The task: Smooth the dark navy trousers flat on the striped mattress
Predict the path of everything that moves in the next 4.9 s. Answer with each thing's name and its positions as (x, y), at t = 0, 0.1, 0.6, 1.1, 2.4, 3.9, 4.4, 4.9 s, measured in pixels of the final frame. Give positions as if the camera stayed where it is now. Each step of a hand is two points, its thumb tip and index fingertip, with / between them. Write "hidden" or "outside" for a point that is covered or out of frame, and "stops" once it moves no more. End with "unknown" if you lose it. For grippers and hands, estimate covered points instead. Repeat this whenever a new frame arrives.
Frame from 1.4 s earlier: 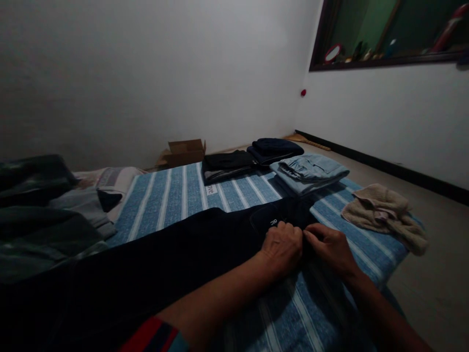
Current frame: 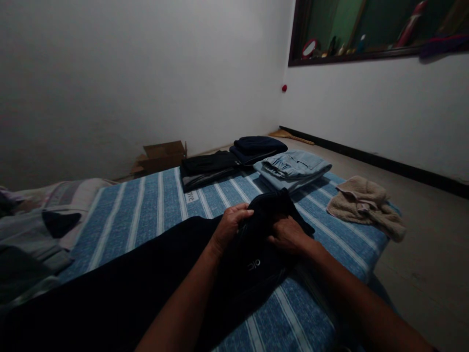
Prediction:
dark navy trousers: (154, 284) (155, 283) (160, 283) (156, 293) (160, 290) (148, 313) (146, 320) (153, 324)
left hand: (254, 212)/(254, 214) (259, 217)/(258, 219) (286, 251)/(275, 253) (269, 258)/(275, 257) (252, 289)/(263, 272) (258, 332)/(263, 279) (260, 342)/(263, 282) (195, 223)/(193, 224)
right hand: (267, 237)/(267, 234) (270, 233)/(267, 231) (294, 202)/(294, 213) (300, 226)/(300, 221) (309, 224)/(314, 224) unknown

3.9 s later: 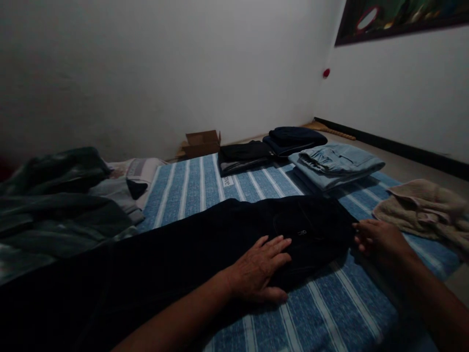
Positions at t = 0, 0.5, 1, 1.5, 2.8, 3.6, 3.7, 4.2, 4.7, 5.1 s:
dark navy trousers: (198, 264) (197, 269) (199, 274) (198, 268) (200, 250) (200, 247) (201, 245) (200, 254) (203, 262) (206, 265)
left hand: (288, 307)/(294, 263) (290, 315)/(294, 266) (232, 202)/(230, 202) (232, 200)/(234, 201) (242, 199)/(234, 200) (240, 195)/(236, 197) (239, 198)/(239, 198) (243, 228)/(243, 213) (245, 233)/(246, 217) (246, 235)/(246, 219)

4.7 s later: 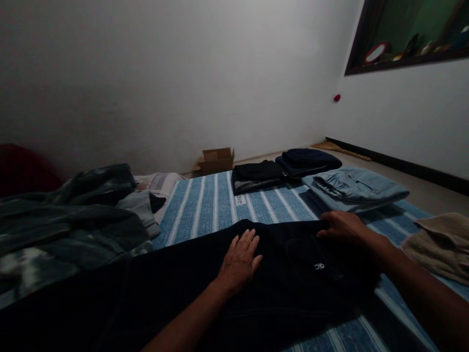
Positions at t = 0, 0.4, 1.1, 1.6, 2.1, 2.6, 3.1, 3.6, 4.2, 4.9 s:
dark navy trousers: (214, 286) (217, 289) (220, 296) (224, 296) (226, 295) (226, 294) (227, 295) (220, 298) (222, 302) (221, 311)
left hand: (258, 256)/(260, 238) (259, 259)/(259, 240) (264, 264)/(261, 244) (263, 266)/(262, 249) (264, 266)/(257, 245) (265, 266)/(258, 247) (265, 261)/(252, 238) (263, 262)/(253, 240) (258, 254)/(248, 237) (260, 266)/(250, 243)
right hand: (320, 233)/(327, 230) (323, 236)/(327, 231) (284, 236)/(288, 233) (261, 232)/(272, 235) (250, 234)/(257, 231) (243, 231)/(250, 230) (251, 226)/(254, 223) (284, 340)/(279, 348) outside outside

